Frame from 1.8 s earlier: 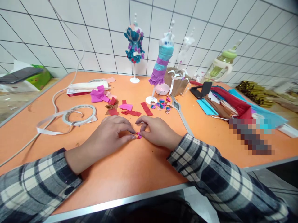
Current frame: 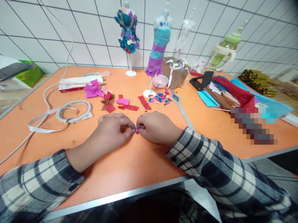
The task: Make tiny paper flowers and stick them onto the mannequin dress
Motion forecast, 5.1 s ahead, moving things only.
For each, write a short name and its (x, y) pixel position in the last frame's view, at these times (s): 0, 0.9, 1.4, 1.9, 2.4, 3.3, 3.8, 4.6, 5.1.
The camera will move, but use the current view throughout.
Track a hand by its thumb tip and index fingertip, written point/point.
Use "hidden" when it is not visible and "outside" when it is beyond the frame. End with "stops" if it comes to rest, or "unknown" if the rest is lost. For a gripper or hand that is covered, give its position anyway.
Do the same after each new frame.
tiny pink and red paper flower: (137, 131) (137, 130) (137, 125) (136, 129) (134, 126) (135, 133) (135, 133) (135, 134) (134, 121)
left hand: (132, 129)/(133, 130) (133, 129)/(132, 132) (134, 126)/(132, 125) (131, 125)/(129, 127) (135, 128)/(130, 131) (132, 131)/(131, 134) (131, 132)/(131, 135) (130, 130)/(129, 133) (131, 123)/(131, 121)
right hand: (140, 128)/(138, 130) (140, 126)/(138, 128) (138, 126)/(136, 127) (138, 128)/(137, 130) (137, 124)/(136, 125) (138, 130)/(138, 131) (137, 130)/(136, 131) (137, 130)/(138, 133) (131, 121)/(133, 123)

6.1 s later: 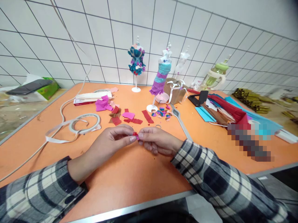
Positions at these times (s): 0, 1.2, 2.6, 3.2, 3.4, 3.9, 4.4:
left hand: (138, 139)/(135, 139) (140, 138)/(139, 134) (138, 137)/(136, 139) (139, 137)/(135, 139) (139, 136)/(137, 134) (138, 139)/(135, 140) (137, 138)/(134, 140)
right hand: (134, 136)/(140, 141) (137, 130)/(137, 133) (137, 134)/(137, 132) (137, 136)/(137, 134) (138, 135)/(139, 135) (137, 136)/(135, 133) (135, 138)/(137, 138)

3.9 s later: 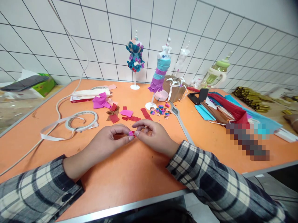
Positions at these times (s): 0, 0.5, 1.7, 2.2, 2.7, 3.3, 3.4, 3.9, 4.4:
right hand: (134, 134)/(133, 131) (133, 136)/(134, 136) (138, 131)/(134, 128) (133, 134)/(136, 134) stops

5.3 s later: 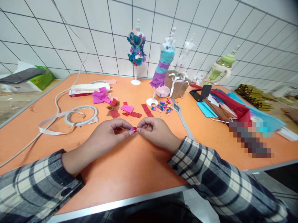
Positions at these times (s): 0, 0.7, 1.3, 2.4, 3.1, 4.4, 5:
tiny pink and red paper flower: (134, 129) (134, 131) (134, 129) (160, 109) (163, 107) hidden hidden
left hand: (136, 132)/(133, 132) (135, 131)/(133, 132) (136, 130)/(134, 128) (132, 126)/(130, 125) (129, 125)/(128, 125) (101, 109)/(105, 107) (122, 104)/(122, 107)
right hand: (137, 131)/(137, 130) (136, 133)/(137, 134) (135, 131)/(136, 132) (161, 109)/(160, 111) (164, 109)/(161, 109) (154, 113)/(150, 112) (154, 112)/(152, 113)

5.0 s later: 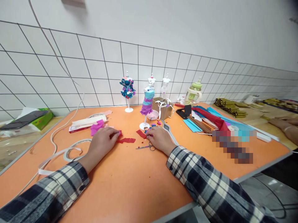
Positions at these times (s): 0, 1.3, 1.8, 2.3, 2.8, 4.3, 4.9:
magenta paper rectangle: (120, 133) (131, 170) stops
red paper rectangle: hidden (112, 144) (120, 146) (130, 150) stops
white tape roll: (77, 149) (77, 149) (77, 149) (78, 149) hidden (121, 159) (120, 155)
left hand: (119, 133)/(119, 135) (110, 142)/(110, 143) (117, 146)/(119, 145) (103, 144)/(90, 151) unknown
right hand: (148, 136)/(146, 137) (146, 139)/(142, 139) (145, 140)/(142, 139) (135, 158)/(131, 153) (140, 148)/(135, 145) (128, 160)/(124, 156) (135, 150)/(133, 153)

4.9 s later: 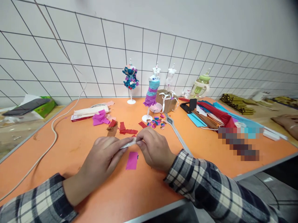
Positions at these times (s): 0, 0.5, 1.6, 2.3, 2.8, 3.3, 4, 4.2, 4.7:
white tape roll: (122, 146) (122, 137) (121, 148) (121, 152) (117, 150) (73, 123) (83, 135) (84, 135) (80, 137)
left hand: (123, 149)/(133, 142) (120, 149)/(134, 143) (123, 152)/(131, 146) (125, 153)/(129, 150) (108, 156)/(124, 154) (79, 123)/(74, 106) (96, 129)/(96, 121) (97, 131)/(95, 121) (114, 158)/(125, 161)
right hand: (138, 141)/(136, 144) (138, 145)/(142, 149) (138, 141)/(138, 145) (133, 151)/(133, 151) (149, 147)/(144, 154) (157, 137)/(148, 127) (157, 135)/(154, 138) (157, 137)/(153, 140) (156, 138)/(154, 137)

